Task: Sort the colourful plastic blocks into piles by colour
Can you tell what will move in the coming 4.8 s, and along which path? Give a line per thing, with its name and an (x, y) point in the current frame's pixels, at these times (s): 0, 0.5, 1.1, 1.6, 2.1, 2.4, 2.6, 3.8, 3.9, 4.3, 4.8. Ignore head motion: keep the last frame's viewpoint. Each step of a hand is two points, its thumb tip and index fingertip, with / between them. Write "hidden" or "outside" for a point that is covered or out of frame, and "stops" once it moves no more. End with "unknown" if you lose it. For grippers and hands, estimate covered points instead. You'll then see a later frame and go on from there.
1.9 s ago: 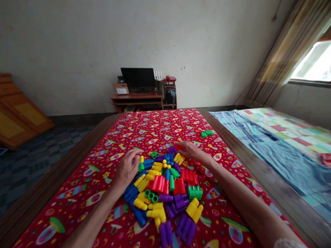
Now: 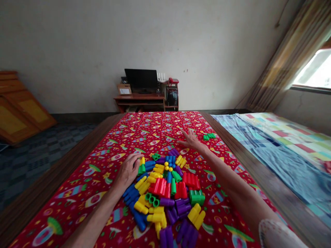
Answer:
purple plastic block: (174, 153) (174, 153) (190, 147) (194, 154) stops
purple plastic block: (161, 161) (161, 161) (161, 161) (161, 161) (160, 160) (178, 147) (185, 147) (190, 147) stops
blue plastic block: (170, 160) (170, 160) (170, 160) (170, 160) (176, 157) (183, 154) (191, 162) stops
yellow plastic block: (180, 162) (180, 162) (180, 162) (180, 162) (180, 162) (180, 162) (180, 162) (168, 158) (167, 161) stops
blue plastic block: hidden hidden hidden hidden (163, 169) (163, 169) (163, 169) (161, 171) (159, 172) (187, 159) (189, 162)
right hand: (178, 144)/(180, 132) (178, 140)/(174, 137) (189, 146)/(186, 147) (175, 154)/(171, 156) (159, 163)/(156, 158) (181, 148)/(177, 146) (188, 146)/(185, 146) (162, 176)/(156, 173) (160, 178)/(154, 174) (185, 153)/(190, 158) (188, 168)/(191, 160)

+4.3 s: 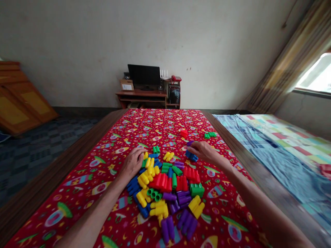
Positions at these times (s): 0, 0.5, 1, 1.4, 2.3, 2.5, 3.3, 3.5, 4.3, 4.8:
blue plastic block: (194, 158) (193, 158) (204, 149) (223, 148) (223, 152) stops
blue plastic block: (188, 154) (190, 157) (199, 148) (219, 147) stops
purple plastic block: (179, 165) (179, 165) (179, 165) (179, 165) (179, 165) (178, 164) (192, 152) stops
green plastic block: (166, 167) (166, 167) (166, 167) (166, 167) (166, 167) (166, 167) (166, 167) (166, 167) (166, 168) (188, 137)
left hand: (142, 154)/(147, 152) (143, 153)/(147, 152) (142, 154)/(146, 152) (142, 153)/(146, 152) (143, 153)/(147, 152) (147, 155)/(152, 154) (151, 158)/(156, 157) (151, 158)/(155, 157) (147, 159)/(155, 156) (148, 158)/(154, 156)
right hand: (186, 149)/(191, 154) (188, 163)/(191, 156) (198, 154)/(197, 145) (218, 144)/(219, 142) (188, 152)/(183, 149) (180, 166)/(175, 165) (191, 151)/(200, 156) (187, 148)/(192, 155) (164, 171)/(163, 168) (190, 139)/(190, 142)

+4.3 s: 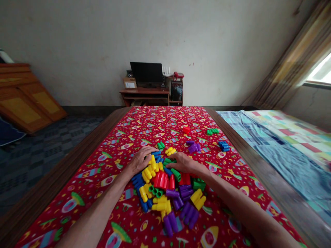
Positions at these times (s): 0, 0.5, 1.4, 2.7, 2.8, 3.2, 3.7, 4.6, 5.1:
green plastic block: (169, 163) (190, 133) (211, 129) stops
narrow green plastic block: (176, 174) (176, 174) (176, 174) (176, 174) (176, 174) (169, 165) (168, 164) (218, 135) (218, 135)
narrow blue plastic block: (168, 171) (168, 171) (168, 171) (168, 171) (168, 171) (163, 162) (189, 145) (215, 127) (212, 125)
right hand: (167, 166)/(166, 163) (192, 135)/(192, 138) (182, 162)/(179, 163) (202, 133)/(201, 134) unknown

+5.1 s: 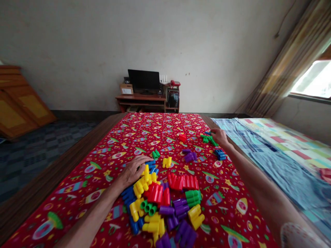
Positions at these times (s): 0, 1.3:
blue plastic block: (151, 163) (158, 162)
left hand: (145, 164)/(152, 162) (160, 160)/(158, 161)

